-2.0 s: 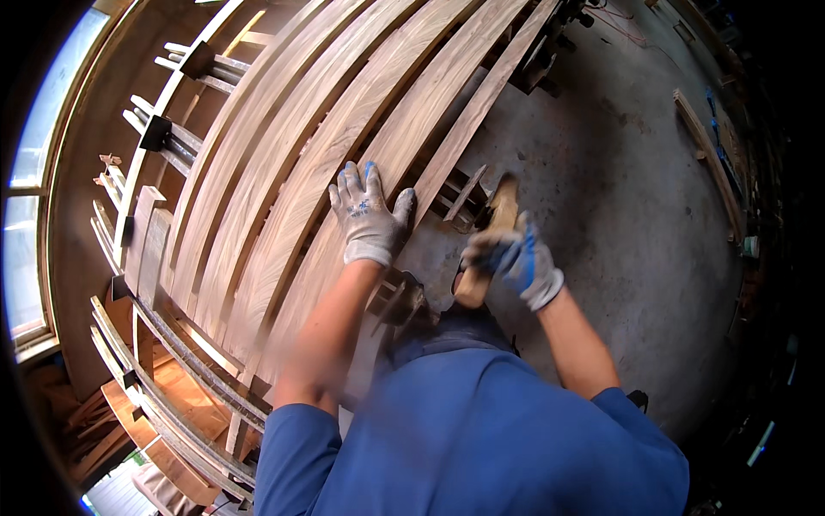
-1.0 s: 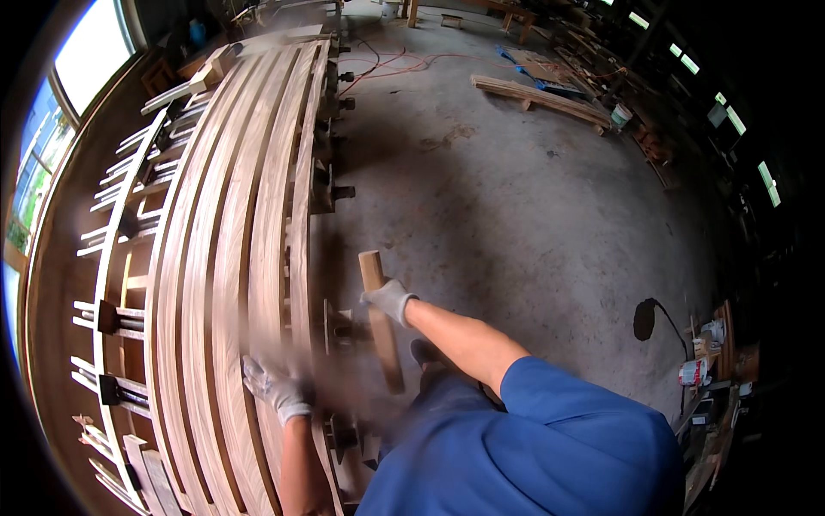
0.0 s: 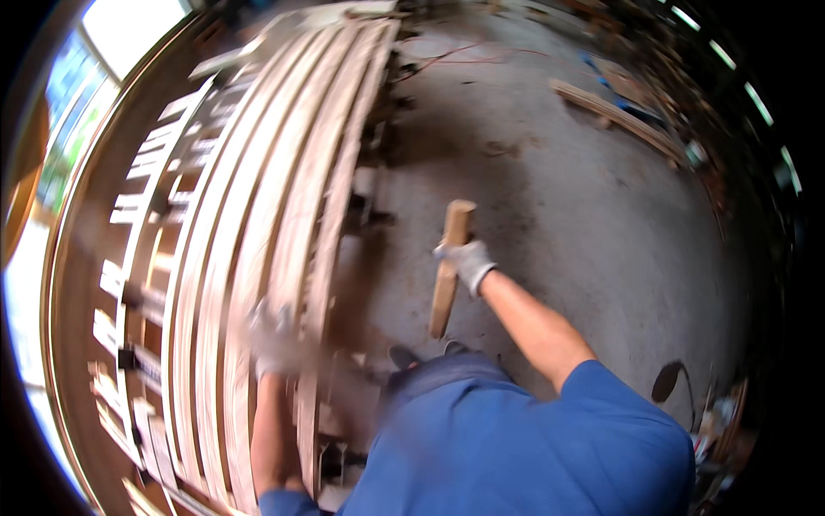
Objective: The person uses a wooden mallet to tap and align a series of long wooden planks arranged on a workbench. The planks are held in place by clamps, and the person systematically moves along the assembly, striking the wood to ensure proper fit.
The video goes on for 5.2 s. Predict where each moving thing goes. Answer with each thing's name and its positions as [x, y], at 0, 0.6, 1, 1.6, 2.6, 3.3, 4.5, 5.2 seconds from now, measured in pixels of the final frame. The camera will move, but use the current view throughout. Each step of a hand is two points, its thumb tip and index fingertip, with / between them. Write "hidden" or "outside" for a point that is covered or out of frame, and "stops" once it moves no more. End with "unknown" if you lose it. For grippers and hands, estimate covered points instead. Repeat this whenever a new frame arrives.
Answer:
thick wooden mallet-like turning bar: [449, 268] [404, 215] [411, 260] [422, 266] [374, 233] [392, 221] [385, 228] [391, 228]
left hand: [282, 312]/[264, 305] [315, 254]/[282, 250] [315, 260]/[282, 253] [315, 263]/[282, 253] [321, 253]/[286, 251] [318, 254]/[283, 252] unknown
right hand: [434, 249]/[444, 240] [393, 190]/[403, 189] [399, 205]/[402, 221] [387, 234]/[388, 241] [377, 255]/[370, 232] [399, 173]/[383, 191] [393, 159]/[385, 174] [402, 224]/[410, 236]

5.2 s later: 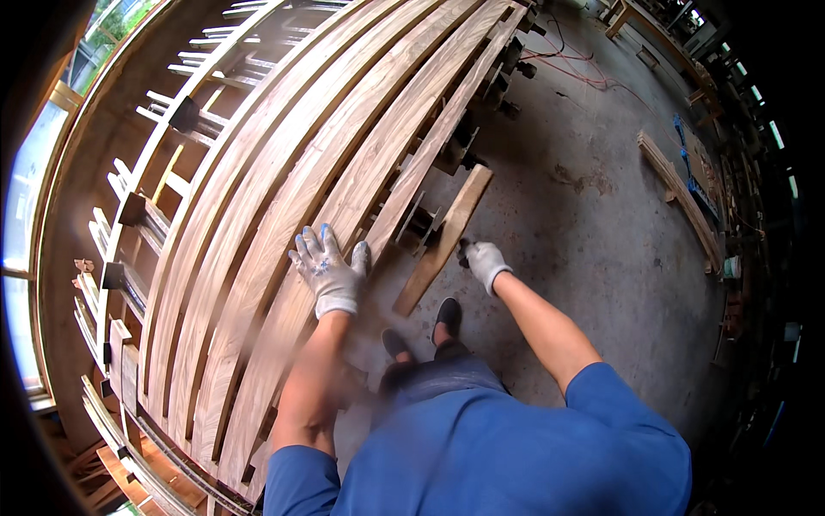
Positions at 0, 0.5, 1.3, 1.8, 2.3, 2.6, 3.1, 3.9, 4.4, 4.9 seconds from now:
thick wooden mallet-like turning bar: [445, 240] [432, 262] [450, 252] [456, 229] [444, 257] [450, 244] [465, 241] [434, 265] [453, 235] [445, 237]
right hand: [459, 243]/[460, 256] [447, 220]/[458, 210] [487, 188]/[463, 199] [452, 288]/[452, 290] [469, 198]/[447, 210] [467, 196]/[459, 203] [439, 348]/[441, 335] [438, 231]/[441, 224] [462, 250]/[457, 265] [451, 215]/[452, 205]

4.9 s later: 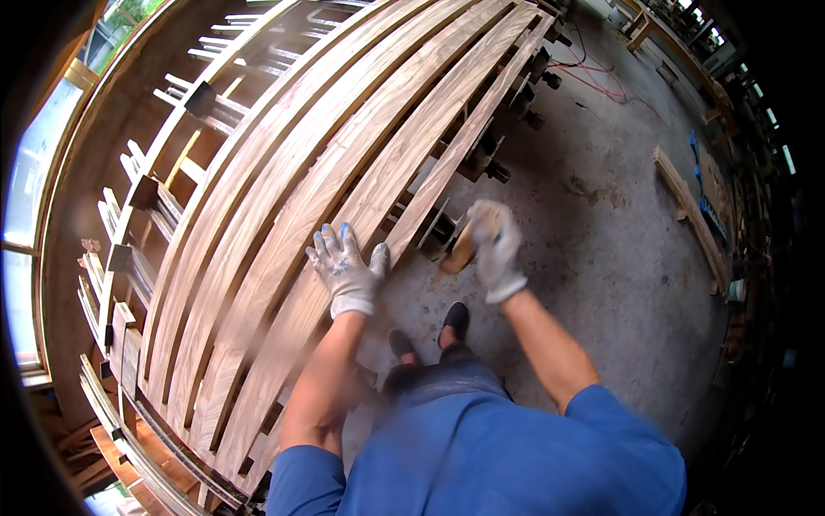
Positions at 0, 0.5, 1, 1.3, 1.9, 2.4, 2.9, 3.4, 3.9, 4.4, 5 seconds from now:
thick wooden mallet-like turning bar: [467, 244] [476, 239] [463, 253] [464, 250] [473, 241] [524, 221] [510, 192] [494, 212] [483, 241] [483, 232] [506, 182]
right hand: [475, 222]/[475, 212] [480, 256]/[471, 264] [427, 320]/[426, 296] [463, 286]/[463, 296] [480, 204]/[493, 204] [531, 186]/[538, 189] [537, 142]/[541, 158] [517, 150]/[517, 169] [491, 174]/[488, 187] [496, 155]/[494, 169] [494, 256]/[489, 241]

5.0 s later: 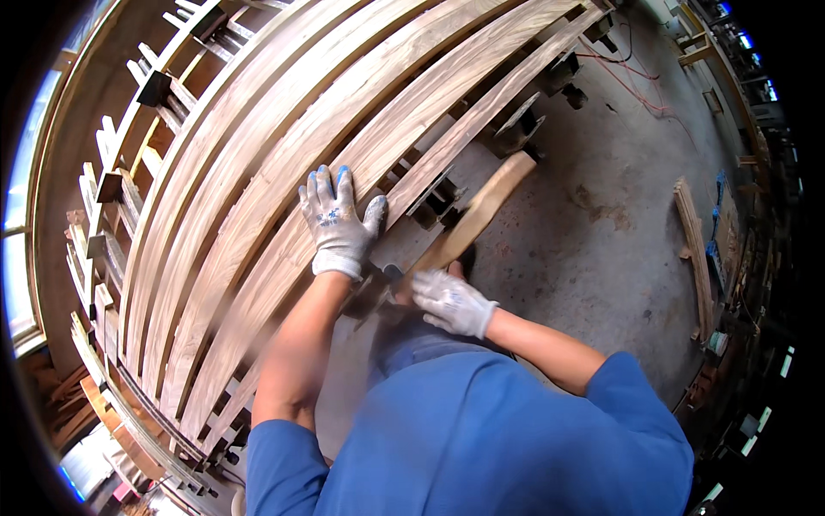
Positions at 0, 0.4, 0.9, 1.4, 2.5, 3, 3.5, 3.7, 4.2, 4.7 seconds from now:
thick wooden mallet-like turning bar: [468, 227] [473, 217] [477, 217] [454, 237] [458, 234] [457, 245] [480, 219] [477, 219] [465, 226] [464, 242]
right hand: [427, 314]/[427, 295] [494, 210]/[483, 209] [422, 313]/[421, 295] [511, 185]/[492, 195] [492, 215]/[481, 222] [430, 299]/[431, 268] [499, 212]/[486, 212] [525, 175]/[494, 183] [466, 249]/[466, 259] [475, 241]/[474, 222]

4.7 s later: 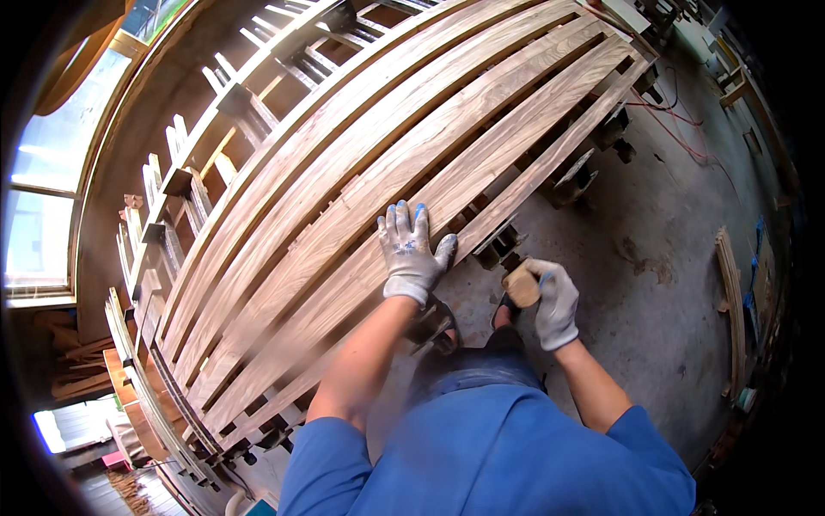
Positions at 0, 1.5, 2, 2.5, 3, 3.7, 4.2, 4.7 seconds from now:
thick wooden mallet-like turning bar: [522, 284] [516, 282] [524, 273] [520, 277] [538, 279] [512, 291] [533, 267] [535, 270]
right hand: [533, 283]/[533, 266] [571, 232]/[545, 232] [478, 345]/[475, 323] [577, 229]/[553, 226] [485, 346]/[487, 333] [510, 300]/[518, 290] [556, 252]/[541, 252] [474, 346]/[474, 338]

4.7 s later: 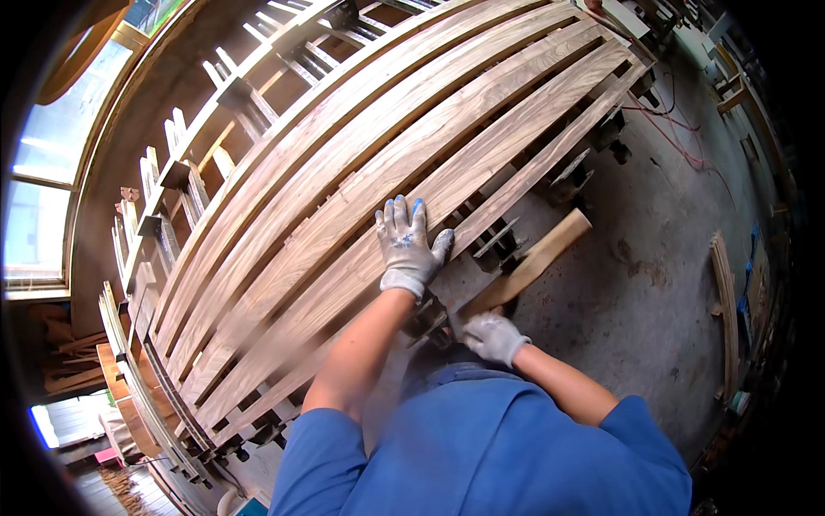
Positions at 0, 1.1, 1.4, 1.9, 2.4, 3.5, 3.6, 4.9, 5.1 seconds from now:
thick wooden mallet-like turning bar: [528, 267] [535, 277] [566, 281] [596, 215] [611, 203] [569, 216] [576, 211] [559, 226] [556, 229]
left hand: [448, 233]/[419, 202] [445, 231]/[416, 200] [450, 227]/[425, 196] [493, 193]/[470, 161] [494, 192]/[471, 156] [499, 187]/[473, 154] stops
right hand: [468, 342]/[468, 335] [553, 253]/[558, 249] [598, 245]/[597, 243] [609, 178]/[608, 181] [596, 198]/[604, 189] [551, 273]/[550, 272] [565, 254]/[556, 257] [574, 255]/[570, 265] [602, 212]/[582, 223]

